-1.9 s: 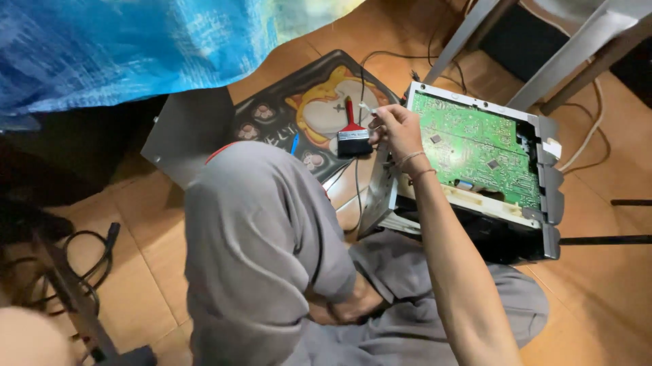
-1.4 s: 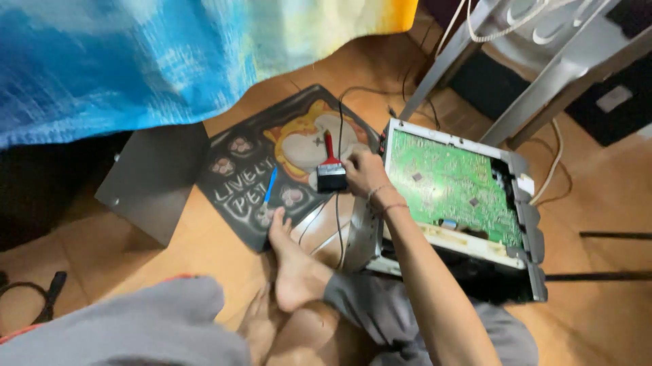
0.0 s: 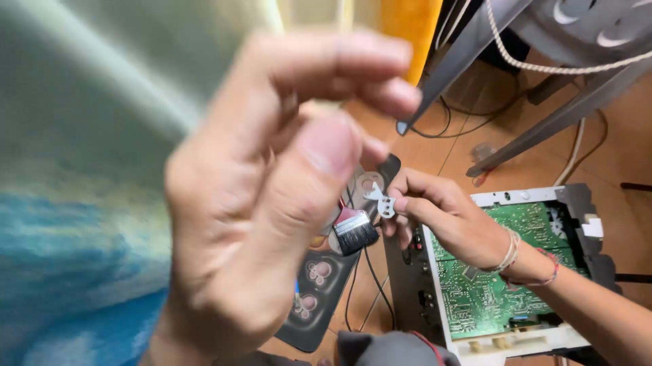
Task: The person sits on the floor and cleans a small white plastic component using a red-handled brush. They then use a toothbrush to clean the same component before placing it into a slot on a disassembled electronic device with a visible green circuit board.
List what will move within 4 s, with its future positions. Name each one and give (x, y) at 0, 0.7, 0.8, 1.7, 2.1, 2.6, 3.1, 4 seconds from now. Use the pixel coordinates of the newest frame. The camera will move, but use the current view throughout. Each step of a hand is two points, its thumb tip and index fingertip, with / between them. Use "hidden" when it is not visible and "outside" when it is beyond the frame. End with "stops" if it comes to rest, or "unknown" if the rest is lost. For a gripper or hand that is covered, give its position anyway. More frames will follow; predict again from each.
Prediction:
small white plastic component: (382, 202) (471, 228) (532, 250) (477, 203) (488, 215) (534, 205) (542, 209) (566, 201)
red toothbrush: hidden hidden hidden (444, 191) (444, 191) (444, 191) (453, 212) (508, 198)
disassembled electronic device with green circuit board: (509, 280) (509, 280) (509, 280) (469, 296) (473, 305) (469, 290) stops
right hand: (399, 200)/(393, 212) (505, 201)/(425, 233) (603, 197)/(454, 225) (512, 215)/(519, 207) (521, 225)/(533, 214) (553, 210)/(538, 201) (505, 208)/(509, 202) (601, 209)/(585, 206)

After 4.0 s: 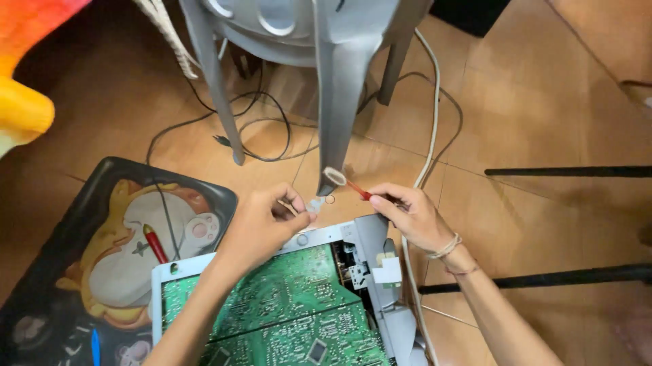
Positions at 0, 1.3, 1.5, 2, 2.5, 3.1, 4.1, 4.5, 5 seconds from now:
small white plastic component: (316, 204) (242, 204) (247, 213) (241, 217) (257, 231) (267, 229) (318, 259) (325, 267) (323, 251)
red toothbrush: (364, 193) (350, 203) (322, 221) (328, 211) (331, 220) (343, 217) (400, 206) (400, 225) (380, 232)
left hand: (306, 219)/(301, 214) (241, 218)/(241, 204) (239, 228)/(241, 210) (240, 231)/(241, 220) (253, 240)/(253, 224) (254, 239)/(259, 224) (303, 263)/(316, 251) (313, 262)/(316, 255) (311, 260)/(309, 248)
right hand: (375, 199)/(364, 199) (317, 222)/(305, 207) (303, 239)/(286, 225) (309, 233)/(295, 220) (303, 227)/(292, 235) (326, 226)/(318, 236) (386, 232)/(383, 251) (381, 253)/(382, 251) (364, 267)/(371, 253)

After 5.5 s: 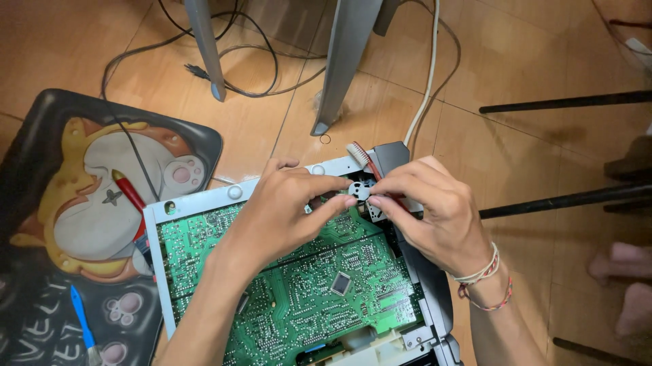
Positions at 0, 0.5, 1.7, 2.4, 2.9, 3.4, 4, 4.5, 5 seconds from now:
small white plastic component: (360, 190) (362, 191) (357, 205) (350, 202) (140, 293) (196, 269) (408, 243) (424, 223) (418, 231)
red toothbrush: (377, 175) (381, 180) (397, 178) (367, 186) (189, 244) (150, 283) (100, 334) stops
left hand: (347, 206)/(347, 187) (342, 198)/(351, 175) (334, 201)/(336, 190) (329, 193)/(339, 179) (116, 299)/(118, 280) (169, 270)/(179, 257) (402, 234)/(367, 179) (415, 211)/(363, 174) (405, 220)/(357, 182)
right hand: (377, 204)/(376, 196) (379, 220)/(375, 208) (396, 219)/(390, 200) (389, 197)/(384, 183) (196, 248)/(178, 243) (249, 232)/(239, 217) (415, 168)/(407, 135) (410, 166)/(408, 132) (413, 167)/(414, 132)

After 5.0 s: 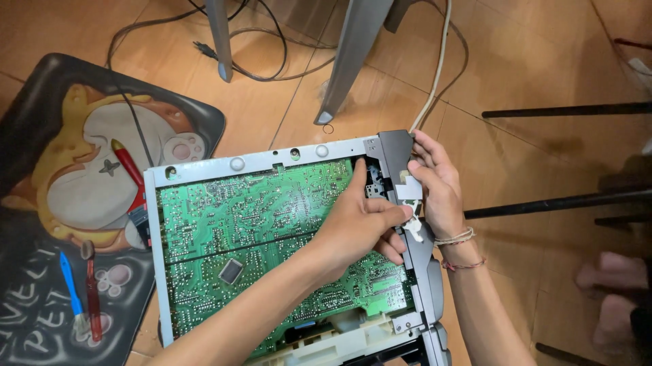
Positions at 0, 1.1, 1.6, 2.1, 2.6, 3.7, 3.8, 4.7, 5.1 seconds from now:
small white plastic component: (413, 224) (427, 216) (428, 215) (427, 213) (378, 204) (368, 179) (370, 178) (367, 179) (372, 190)
disassembled electronic device with green circuit board: (295, 254) (293, 255) (293, 256) (294, 257) (295, 256) (289, 267) stops
left hand: (401, 211)/(358, 174) (423, 207)/(367, 168) (421, 205)/(367, 166) (420, 203)/(367, 168) (368, 196)/(362, 183) (349, 192)/(349, 170) (351, 190)/(350, 169) (353, 184)/(356, 172) (358, 190)/(365, 172)
right hand: (413, 164)/(416, 131) (411, 164)/(413, 131) (412, 163)/(414, 130) (412, 164)/(416, 132) (416, 165)/(425, 138) (382, 190)/(378, 189) (382, 189)/(379, 188) (368, 198)/(383, 182) (375, 196)/(382, 181)

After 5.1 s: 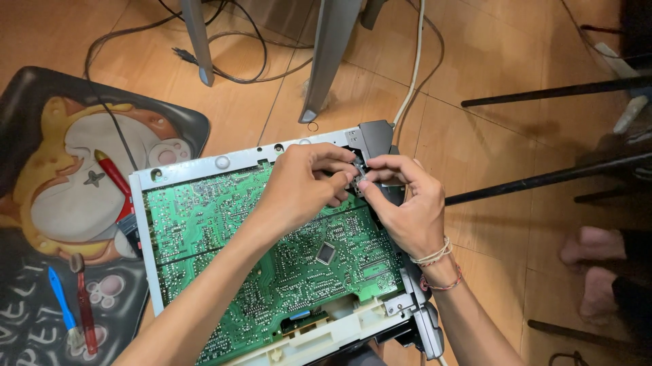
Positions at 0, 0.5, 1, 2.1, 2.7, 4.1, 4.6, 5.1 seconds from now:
small white plastic component: (359, 177) (362, 174) (355, 172) (354, 170) (373, 169) (357, 168) (357, 177) (355, 170)
left hand: (345, 177)/(352, 160) (345, 169)/(354, 151) (339, 162)/(351, 150) (333, 162)/(348, 148) (331, 162)/(345, 139) (338, 168)/(341, 157) (323, 158)/(332, 152) (318, 140)/(316, 131)
right hand: (363, 183)/(368, 168) (374, 184)/(369, 170) (357, 193)/(365, 172) (357, 186)/(364, 187) (381, 175)/(384, 176) (363, 181)/(367, 185) (363, 188)/(368, 197) (361, 178)/(365, 189)

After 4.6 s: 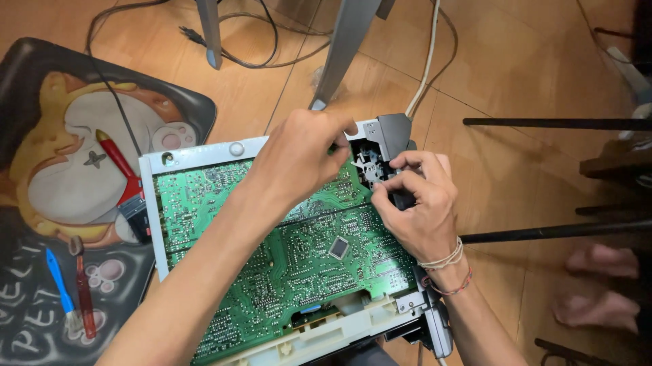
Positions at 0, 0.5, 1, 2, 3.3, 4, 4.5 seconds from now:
small white plastic component: (371, 171) (370, 163) (367, 154) (367, 155) (373, 165) (377, 168) (381, 164)
left hand: (337, 149)/(347, 143) (333, 130)/(332, 121) (337, 136)/(335, 127) (348, 160)/(342, 153) (357, 153)/(349, 152) (359, 156)/(354, 156) (353, 152)/(350, 158)
right hand: (377, 182)/(382, 191) (375, 172)/(378, 184) (372, 158)/(378, 168) (367, 165)/(373, 171) (391, 173)/(387, 187) (396, 168)/(392, 185) (387, 167)/(390, 176)

